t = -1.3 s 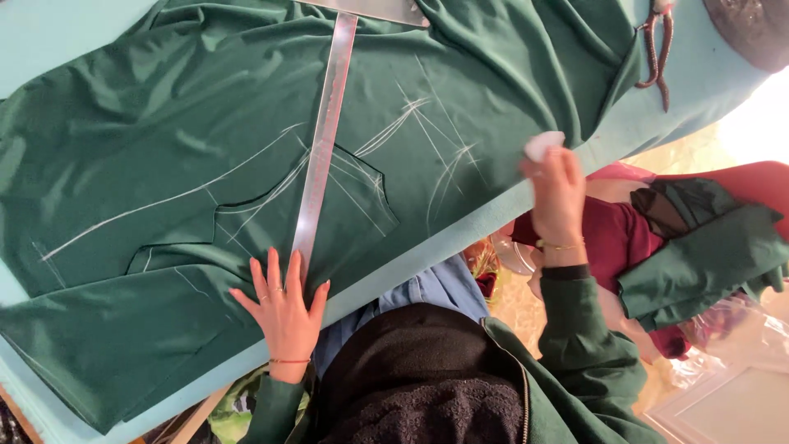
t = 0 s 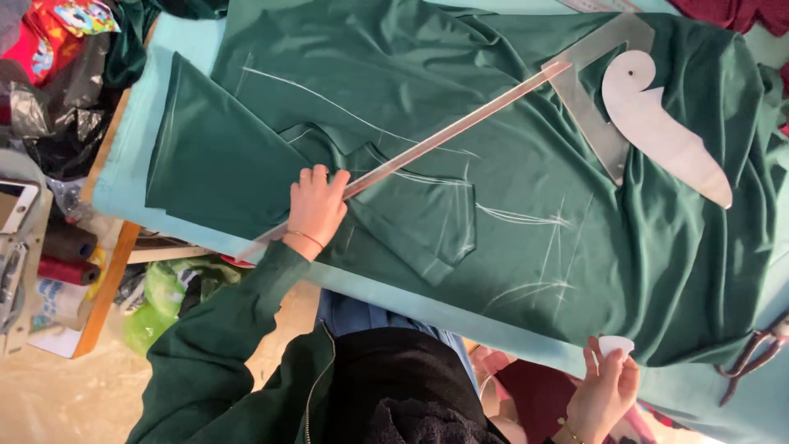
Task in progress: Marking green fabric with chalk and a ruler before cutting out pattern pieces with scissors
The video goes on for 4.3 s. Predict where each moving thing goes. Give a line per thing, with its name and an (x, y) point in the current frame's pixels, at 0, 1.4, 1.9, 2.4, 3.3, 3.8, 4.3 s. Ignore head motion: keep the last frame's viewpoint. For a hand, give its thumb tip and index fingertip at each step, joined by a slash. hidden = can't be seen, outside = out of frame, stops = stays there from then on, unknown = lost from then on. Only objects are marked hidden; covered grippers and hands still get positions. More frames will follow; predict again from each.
white tailor's chalk: (615, 347) (614, 303) (614, 303) (614, 303) (614, 303) (614, 303) hidden
long clear ruler: (407, 157) (615, 106) stops
large tailor's scissors: (764, 342) hidden hidden hidden (159, 351) (100, 323) (131, 267)
cut green fabric pattern piece: (290, 179) (559, 42) stops
left hand: (333, 199)/(340, 181) (468, 173)/(466, 131) (238, 176)/(204, 152) (280, 95)/(268, 56) (162, 215)/(162, 197) (163, 210)/(174, 218) (187, 200)/(194, 208)

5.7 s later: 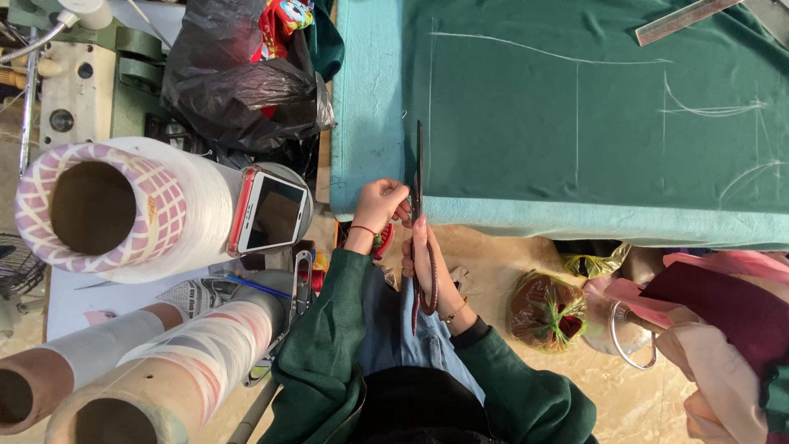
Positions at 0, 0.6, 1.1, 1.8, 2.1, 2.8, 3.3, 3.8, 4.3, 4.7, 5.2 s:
large tailor's scissors: (418, 220) (420, 200) (422, 183) (423, 145) (425, 127) (429, 106) (430, 100) (446, 205) (608, 308) (718, 313) (738, 287)
left hand: (409, 190)/(408, 195) (406, 192)/(408, 198) (401, 192)/(402, 199) (397, 198)/(397, 204) (398, 199)/(398, 204) (399, 202)/(396, 206) (399, 199)/(397, 204) (358, 172)/(359, 176) (495, 190)/(496, 175) (646, 244)/(678, 218) (695, 237)/(719, 212)
right hand: (422, 217)/(402, 224) (422, 190)/(402, 213) (423, 170)/(406, 199) (424, 132)/(408, 164) (426, 112)/(409, 147) (424, 88)/(412, 125) (426, 82)/(414, 119) (443, 203)/(437, 214) (618, 313)/(577, 305) (740, 317)/(690, 313) (748, 292)/(707, 284)

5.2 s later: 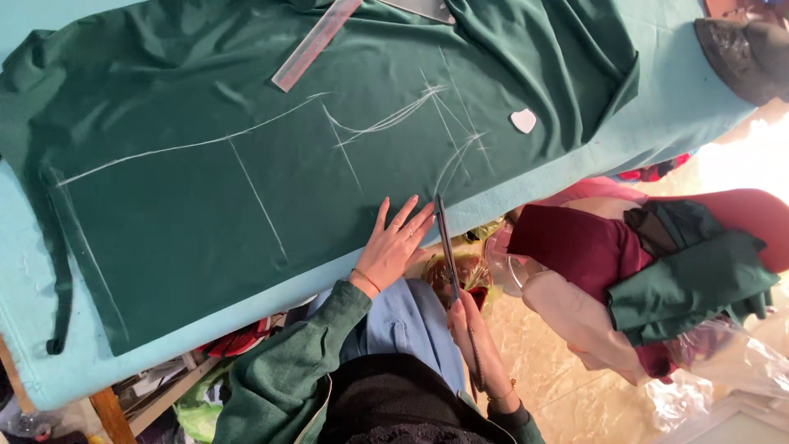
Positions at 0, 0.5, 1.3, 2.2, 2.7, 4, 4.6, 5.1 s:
large tailor's scissors: (457, 294) (443, 284) (427, 267) (415, 241) (413, 224) (417, 192) (418, 193) (453, 219)
left hand: (426, 247)/(433, 217) (426, 249)/(433, 216) (422, 249)/(432, 211) (401, 236)/(422, 195) (389, 212)/(408, 180) (377, 198)/(395, 173) (379, 201)/(398, 176) (394, 239)/(417, 214)
right hand: (457, 303)/(441, 297) (439, 294)/(430, 287) (424, 271)/(409, 284) (416, 241)/(395, 254) (412, 218)/(391, 227) (422, 183)/(395, 195) (425, 185)/(397, 197) (473, 211)/(433, 224)

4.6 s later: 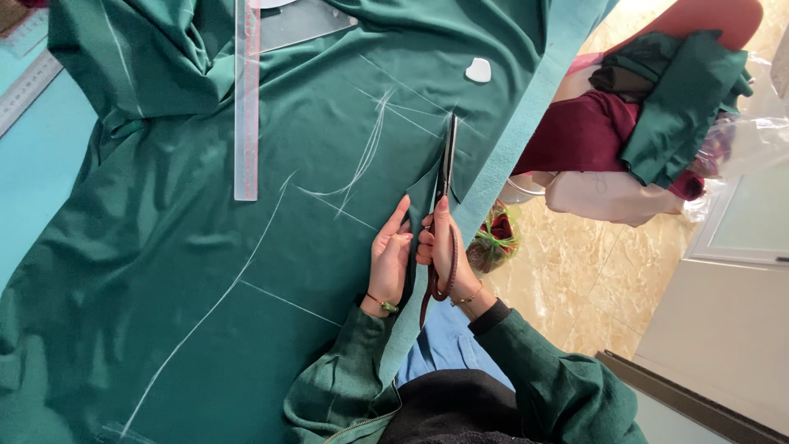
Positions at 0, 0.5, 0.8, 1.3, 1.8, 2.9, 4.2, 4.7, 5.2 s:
large tailor's scissors: (443, 207) (488, 208) (529, 186) (538, 131) (525, 117) (497, 104) (502, 87) outside outside
left hand: (410, 236)/(408, 201) (450, 261)/(455, 226) (454, 248)/(457, 221) (472, 162)/(445, 128) (474, 161)/(446, 124) (475, 160)/(445, 122) (477, 142)/(440, 113) (470, 94)/(413, 81) (466, 90)/(410, 80)
right hand: (447, 199)/(423, 222) (505, 192)/(470, 222) (538, 165)/(515, 204) (553, 131)/(535, 157) (541, 117)/(534, 143) (503, 106)/(510, 127) (514, 83)/(495, 110) outside/(455, 14) outside/(420, 21)

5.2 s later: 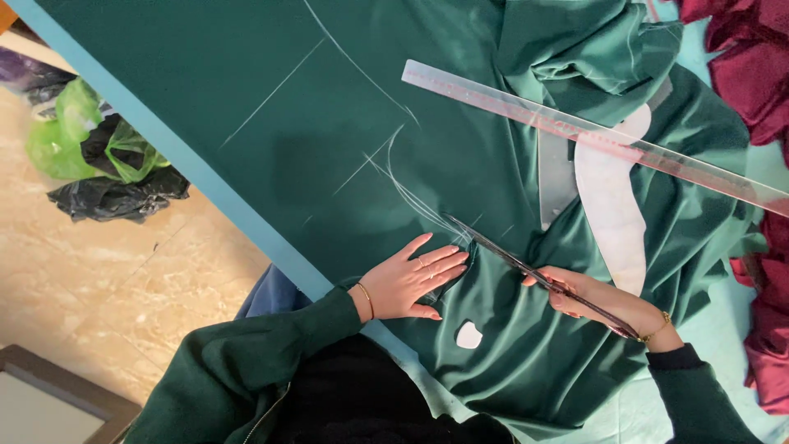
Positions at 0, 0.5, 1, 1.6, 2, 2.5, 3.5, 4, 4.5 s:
large tailor's scissors: (545, 281) (541, 278) (524, 269) (501, 263) (492, 266) (465, 268) (399, 263) (362, 236) (357, 221)
left hand: (441, 320)/(465, 265) (440, 319)/(466, 266) (442, 319)/(466, 266) (444, 318)/(465, 265) (444, 322)/(464, 266) (431, 326)/(460, 270) (392, 324)/(441, 299) unknown
right hand: (551, 301)/(516, 289) (536, 296)/(521, 290) (515, 286)/(522, 287) (490, 276)/(510, 284) (477, 273)/(496, 283) (451, 272)/(464, 289) (388, 256)/(388, 287) (361, 228)/(340, 258) (359, 206)/(332, 235)

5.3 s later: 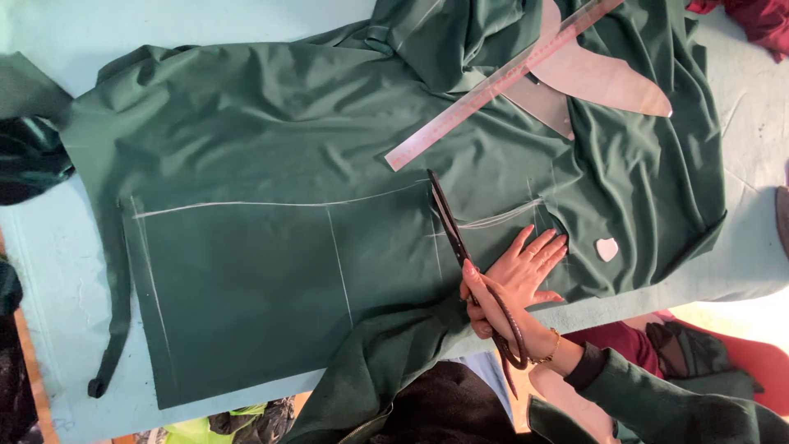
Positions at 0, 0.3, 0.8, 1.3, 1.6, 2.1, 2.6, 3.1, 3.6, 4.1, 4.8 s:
large tailor's scissors: (472, 269) (471, 269) (472, 267) (476, 267) (476, 268) (471, 270) (472, 272) (470, 272) (467, 272) (471, 273) (526, 216)
left hand: (560, 298)/(566, 247) (508, 259)/(558, 241) (479, 280)/(552, 237) (503, 349)/(501, 301) (466, 330)/(459, 277) (426, 223)/(404, 178) (387, 201)/(360, 158) (373, 201)/(339, 161) (416, 218)/(402, 172) (419, 220)/(403, 175) (440, 197)/(405, 158)
right hand: (466, 261)/(460, 296) (465, 260)/(458, 295) (471, 254)/(518, 249) (471, 259)/(471, 296) (472, 260)/(471, 298) (467, 264)/(466, 298) (472, 265)/(464, 299) (470, 264)/(463, 298) (466, 265)/(461, 296) (473, 265)/(464, 299) (529, 214)/(517, 238)

